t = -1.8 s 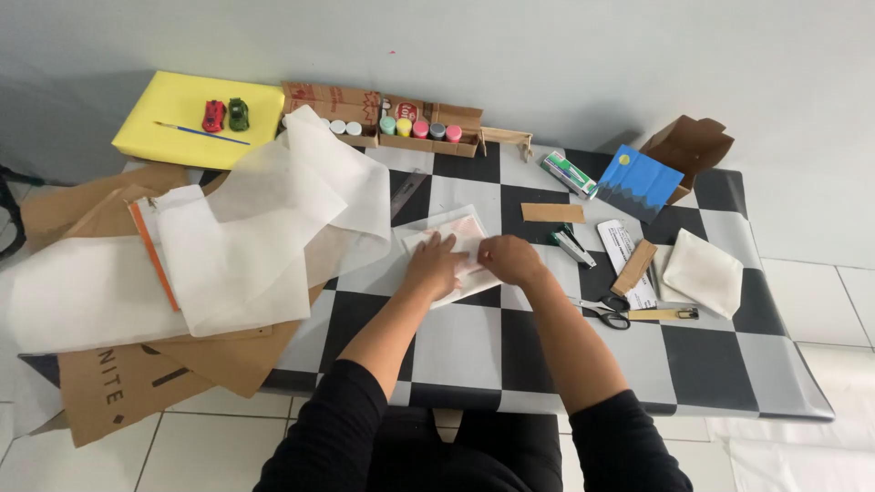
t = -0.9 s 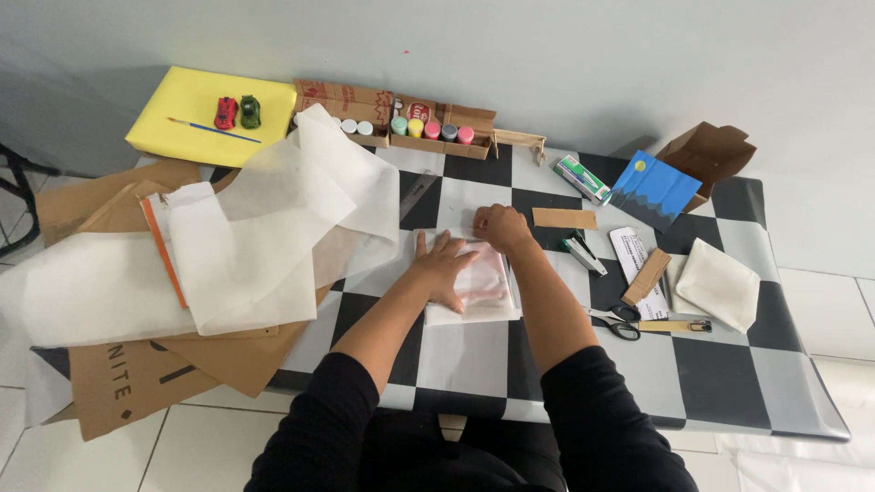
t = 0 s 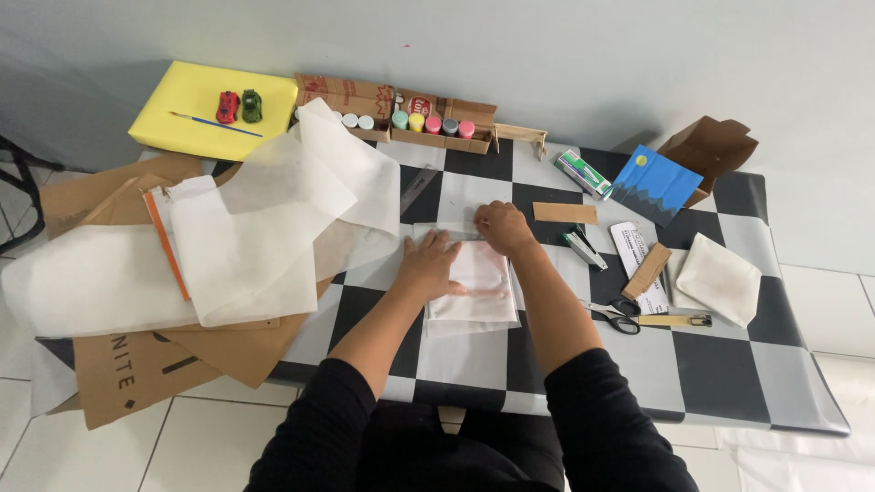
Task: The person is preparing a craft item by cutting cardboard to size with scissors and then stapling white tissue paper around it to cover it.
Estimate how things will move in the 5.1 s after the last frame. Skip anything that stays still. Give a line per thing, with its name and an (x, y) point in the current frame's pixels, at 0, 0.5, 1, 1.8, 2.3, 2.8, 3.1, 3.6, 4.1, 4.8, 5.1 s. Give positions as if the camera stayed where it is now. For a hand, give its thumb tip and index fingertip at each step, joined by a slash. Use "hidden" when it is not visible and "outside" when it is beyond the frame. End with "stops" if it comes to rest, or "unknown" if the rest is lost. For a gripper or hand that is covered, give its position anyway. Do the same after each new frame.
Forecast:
white tissue-wrapped square packet: (466, 277) (474, 261) stops
left hand: (465, 289)/(460, 246) (461, 300)/(466, 292) (471, 330)/(468, 316) (445, 295)/(440, 306) (446, 273)/(450, 278) (482, 317)/(483, 295) (496, 336)/(483, 294) (481, 305)/(472, 272) (466, 291)/(465, 290) (458, 278)/(460, 279) (481, 287)/(479, 261)
right hand: (478, 225)/(478, 221) (475, 281)/(477, 243) (469, 305)/(467, 236) (472, 289)/(466, 236) (473, 303)/(466, 236) (478, 298)/(467, 237) (483, 267)/(468, 238) (480, 299)/(466, 239) stops

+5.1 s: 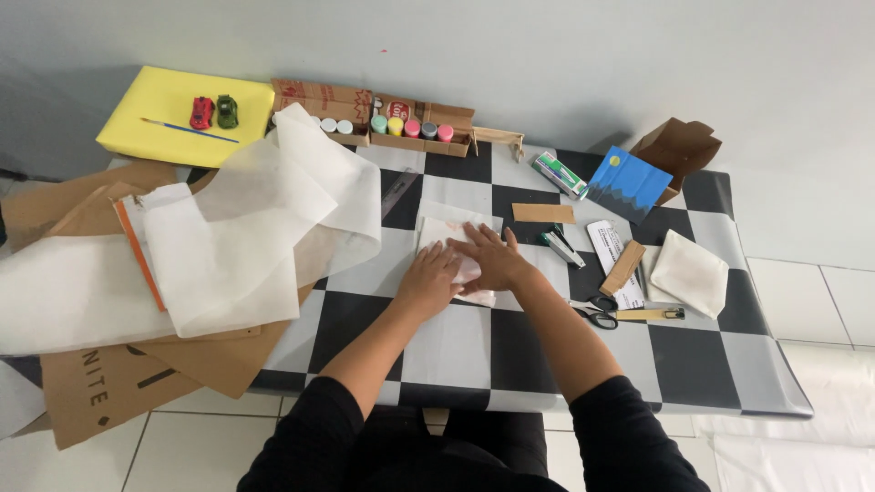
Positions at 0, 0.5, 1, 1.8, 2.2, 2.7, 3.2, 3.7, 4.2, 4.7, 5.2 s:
green and silver stapler: (562, 247) (562, 247) (562, 247) (562, 247) (562, 247) (562, 247) (562, 247) (562, 247) (562, 247) (543, 241) (524, 235)
left hand: (462, 286)/(460, 260) (476, 268)/(478, 244) (465, 267)/(471, 245) (468, 262)/(468, 238) (479, 272)/(464, 239) (460, 285)/(463, 242) (453, 282)/(464, 244) (460, 292)/(463, 249) (448, 288)/(465, 244) stops
right hand: (458, 295)/(450, 243) (467, 292)/(457, 223) (484, 221)/(485, 201) (490, 236)/(482, 241) (466, 286)/(468, 244) (460, 307)/(466, 245) (459, 327)/(469, 300) (463, 290)/(467, 289) (455, 291)/(469, 248) (525, 243)/(531, 222) (519, 251)/(520, 228)

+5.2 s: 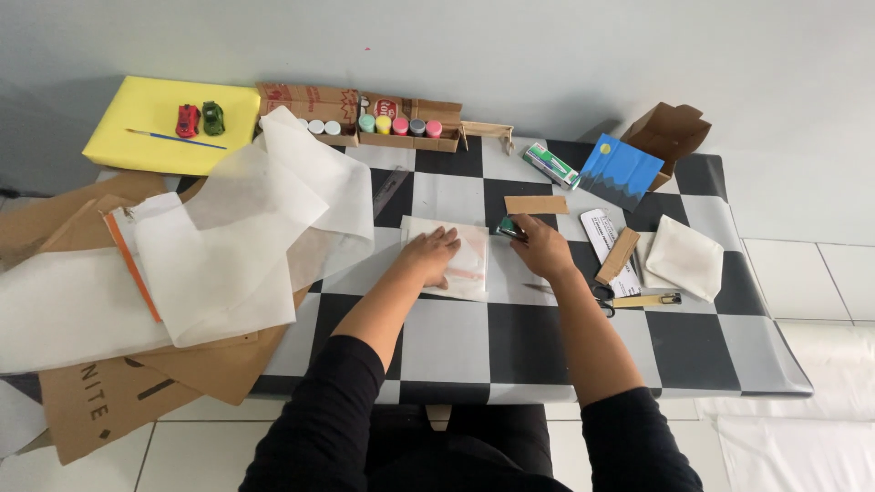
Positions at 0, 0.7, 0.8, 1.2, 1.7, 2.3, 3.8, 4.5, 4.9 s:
white tissue-wrapped square packet: (444, 258) (455, 262) (455, 262) (459, 246) (438, 240) (432, 244) (425, 241) (529, 225) (589, 250)
green and silver stapler: (517, 230) (492, 232) (499, 234) (522, 246) (498, 249) (478, 284) (498, 255) (507, 265) (507, 265)
small translucent tissue sheet: hidden hidden hidden (452, 288) hidden hidden (436, 278) (415, 249) (408, 252)
left hand: (444, 287)/(459, 244) (437, 288)/(409, 260) (437, 287)/(397, 258) (435, 271)/(369, 229) (421, 251)/(412, 250) (345, 239)/(392, 221) (405, 243)/(398, 237) (393, 236)/(365, 226) (506, 258)/(498, 242)
right hand: (513, 245)/(513, 223) (486, 251)/(496, 245) (496, 255)/(501, 249) (500, 259)/(509, 250) (480, 263)/(489, 247) (473, 267)/(476, 268) (490, 265)/(507, 243) (543, 247)/(553, 236) (616, 273)/(621, 267)

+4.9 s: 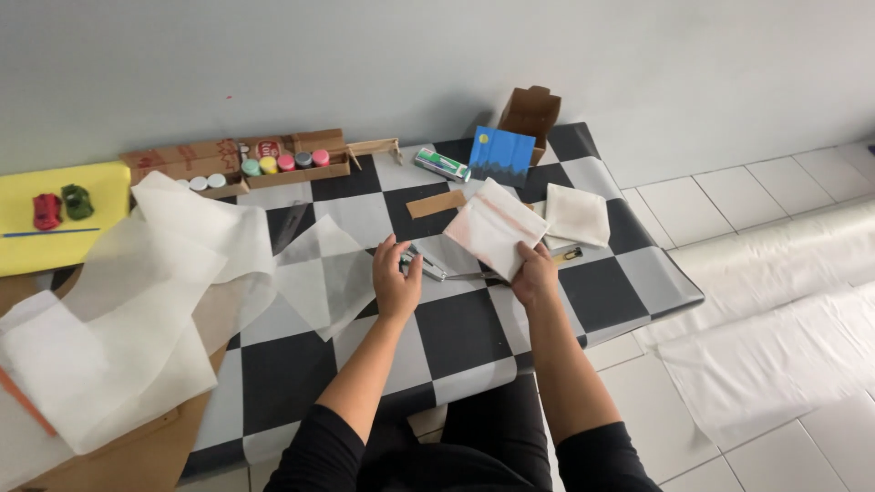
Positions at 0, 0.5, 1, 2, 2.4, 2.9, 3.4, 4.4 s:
white tissue-wrapped square packet: (495, 228) (576, 213) stops
torn rectangular cardboard piece: (25, 396) (25, 396) (25, 396) (25, 396) (18, 376) outside (261, 281) (328, 278)
small translucent tissue sheet: (323, 276) (323, 276) (332, 285) (344, 298) stops
long white tissue paper strip: (120, 325) (120, 325) (120, 325) (109, 338) stops
left hand: (419, 256)/(408, 243) (407, 265)/(399, 254) (370, 325)/(348, 293) (137, 361)/(34, 404) (156, 342)/(104, 342) outside (202, 317)/(196, 308) (339, 313)/(308, 290)
right hand: (521, 241)/(524, 234) (560, 238)/(576, 233) (365, 297)/(356, 280) (355, 306)/(350, 282) (356, 304)/(353, 280) (355, 305)/(351, 281) (379, 266)/(370, 249) (411, 274)/(426, 243)

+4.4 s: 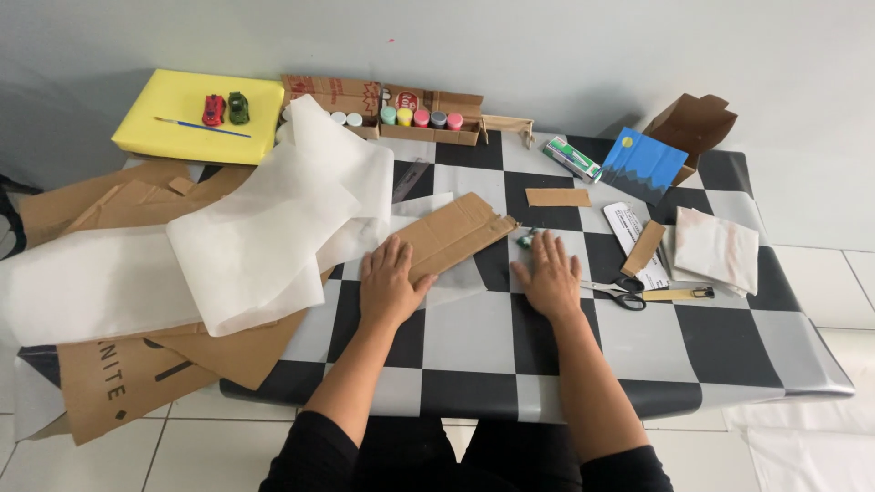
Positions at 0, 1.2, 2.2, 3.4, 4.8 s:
black-handled scissors: (614, 290) (614, 290) (614, 290) (597, 286) (502, 255)
torn rectangular cardboard piece: (444, 238) (496, 252) (494, 266) (494, 265) (404, 202)
left hand: (434, 277)/(409, 247) (463, 298)/(430, 231) (443, 317)/(422, 231) (448, 268)/(444, 241) (454, 217)/(447, 203)
right hand: (513, 261)/(535, 235) (463, 273)/(480, 255) (472, 306)/(469, 249) (615, 269)/(607, 255) (477, 277)/(484, 257)

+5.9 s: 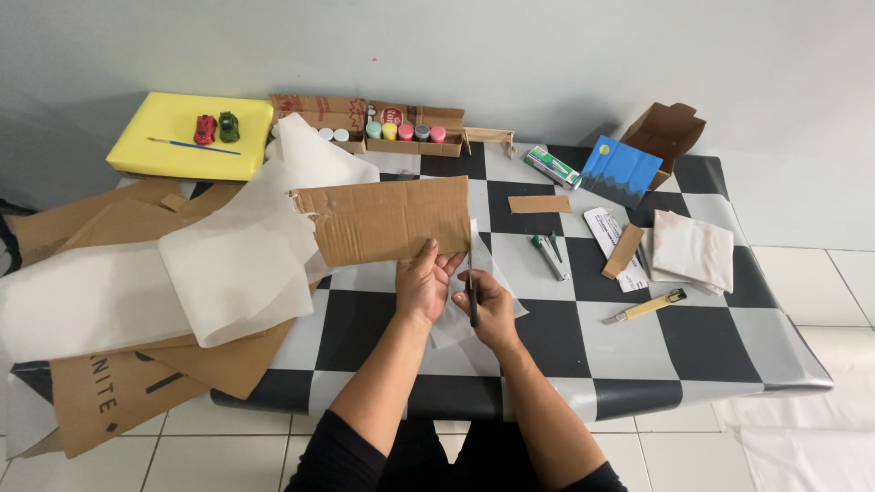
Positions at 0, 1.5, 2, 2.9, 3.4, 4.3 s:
black-handled scissors: (472, 277) (488, 286) (497, 285) (543, 249) (565, 264) (569, 266)
torn rectangular cardboard piece: (388, 220) (413, 234) (423, 240) (471, 266) (503, 243) (508, 246)
left hand: (436, 234)/(426, 219) (463, 257)/(452, 243) (469, 266)/(457, 248) (437, 296)/(434, 293) (418, 264)/(405, 243) (413, 273)/(409, 247)
right hand: (451, 295)/(462, 279) (472, 288)/(475, 275) (481, 286)/(483, 271) (505, 266)/(518, 253) (525, 261)/(544, 256) (530, 261)/(549, 257)

